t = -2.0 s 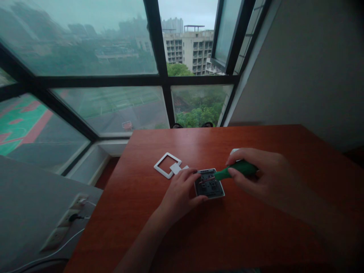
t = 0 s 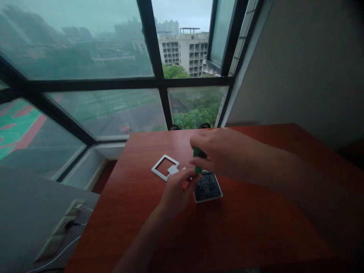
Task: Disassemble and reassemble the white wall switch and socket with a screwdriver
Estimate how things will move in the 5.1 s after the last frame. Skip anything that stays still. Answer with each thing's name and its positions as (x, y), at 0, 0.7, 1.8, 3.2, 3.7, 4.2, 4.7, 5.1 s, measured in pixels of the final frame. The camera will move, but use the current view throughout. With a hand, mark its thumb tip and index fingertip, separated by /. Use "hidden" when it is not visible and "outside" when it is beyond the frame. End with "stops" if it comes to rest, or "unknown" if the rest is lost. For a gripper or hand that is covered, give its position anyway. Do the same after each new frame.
right hand: (196, 159)/(199, 155) (189, 161)/(204, 157) (200, 166)/(194, 162) (193, 163)/(202, 158) (199, 163)/(197, 159) (204, 168)/(192, 161) (194, 167)/(201, 161) (203, 171)/(199, 170)

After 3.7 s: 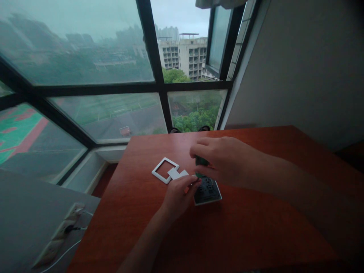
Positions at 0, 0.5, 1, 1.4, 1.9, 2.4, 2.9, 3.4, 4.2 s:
left hand: (199, 183)/(201, 186) (198, 183)/(199, 186) (198, 182)/(197, 185) (199, 184)/(201, 185) (207, 210)/(205, 179) (209, 206)/(207, 180) (211, 206)/(208, 180) (210, 206)/(208, 181) (209, 205)/(207, 185)
right hand: (198, 166)/(196, 161) (202, 170)/(191, 164) (193, 169)/(201, 164) (202, 173)/(198, 173) (194, 168)/(201, 163) (200, 170)/(191, 167) (196, 169)/(195, 166) (192, 165)/(202, 164) (193, 171)/(202, 171)

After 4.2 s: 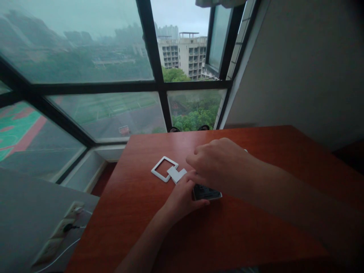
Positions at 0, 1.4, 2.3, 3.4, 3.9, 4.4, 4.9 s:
green-handled screwdriver: hidden (223, 178) (218, 172) (219, 170) (216, 171) (217, 172) (213, 171)
white switch rocker: (173, 173) (173, 173) (174, 174) (198, 177) (202, 179) stops
left hand: (208, 203)/(206, 184) (205, 202)/(203, 175) (176, 179)/(176, 169) (194, 179)/(197, 170) (199, 185)/(200, 172) stops
right hand: (192, 169)/(201, 170) (233, 176)/(223, 180) (217, 177)/(216, 176) (215, 175)/(216, 176) (212, 177)/(210, 172) (208, 179)/(210, 172) (204, 182)/(210, 171)

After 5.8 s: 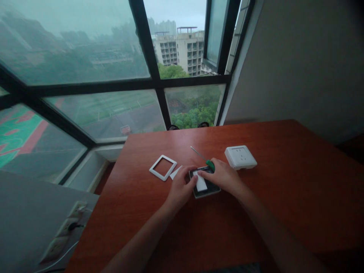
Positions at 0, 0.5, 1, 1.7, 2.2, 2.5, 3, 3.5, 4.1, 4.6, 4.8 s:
green-handled screwdriver: (209, 163) (213, 167) (217, 167) (218, 168) (222, 163) (215, 164) (217, 163) (213, 165) (213, 163) (215, 165) (217, 167)
white switch rocker: (176, 173) (178, 173) (180, 173) (182, 171) (186, 169) (206, 175) (211, 178) (209, 181) stops
left hand: (196, 176)/(198, 169) (191, 176)/(194, 169) (179, 176)/(180, 168) (179, 176)/(182, 170) (186, 170)/(183, 169) (206, 175)/(202, 173) (198, 179)/(199, 171) (203, 177)/(205, 170) stops
right hand: (200, 172)/(210, 169) (207, 174)/(210, 173) (213, 172)/(212, 172) (212, 172)/(212, 172) (215, 167)/(215, 169) (207, 171)/(209, 172) (211, 171)/(214, 172) (209, 173)/(208, 170) stops

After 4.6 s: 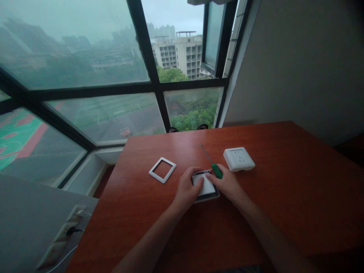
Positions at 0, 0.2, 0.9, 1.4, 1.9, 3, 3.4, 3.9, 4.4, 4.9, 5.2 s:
green-handled screwdriver: (214, 167) (216, 169) (216, 171) (217, 170) (216, 174) (213, 174) (214, 175) (215, 176) (214, 176) (236, 180) (251, 186)
wall switch base: (205, 187) (206, 186) (203, 186) (203, 186) (205, 187) (202, 187) (202, 187) (202, 187) (203, 186) (210, 168) (221, 161)
white square switch frame: (162, 170) (162, 170) (165, 170) (191, 173) (204, 184) (202, 184) (202, 185) (202, 186) (203, 185) (211, 166) (222, 159)
white switch rocker: (199, 183) (199, 182) (198, 185) (198, 185) (199, 186) (197, 185) (196, 185) (197, 185) (198, 185) (206, 166) (218, 160)
white switch rocker: (209, 184) (209, 184) (208, 183) (208, 183) (208, 183) (206, 182) (205, 182) (206, 183) (206, 183) (214, 165) (225, 159)
left hand: (201, 179)/(203, 172) (202, 179)/(203, 173) (169, 174)/(163, 161) (190, 185)/(190, 161) (205, 201)/(206, 173) (201, 202)/(197, 173) (198, 192)/(197, 173) (197, 192)/(195, 172) (200, 203)/(197, 173) (208, 181)/(204, 156) (219, 174)/(214, 150)
right hand: (207, 174)/(210, 173) (208, 176)/(212, 174) (212, 175)/(212, 177) (214, 175)/(212, 177) (211, 182)/(210, 175) (208, 186)/(208, 170) (208, 187)/(208, 170) (210, 182)/(209, 170) (210, 183)/(209, 174) (236, 183)/(230, 184) (252, 190)/(248, 187)

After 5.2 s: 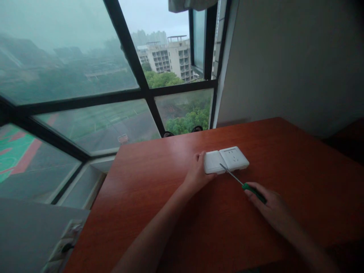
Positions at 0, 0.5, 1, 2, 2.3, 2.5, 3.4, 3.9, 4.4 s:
green-handled screwdriver: (245, 187) (238, 179) (233, 177) stops
left hand: (214, 176)/(207, 153) (207, 174)/(201, 151) (187, 186)/(189, 179) (189, 195)/(196, 181) stops
right hand: (246, 191)/(243, 187) (244, 181)/(236, 177) (245, 178)/(235, 174) (186, 184)/(188, 195) stops

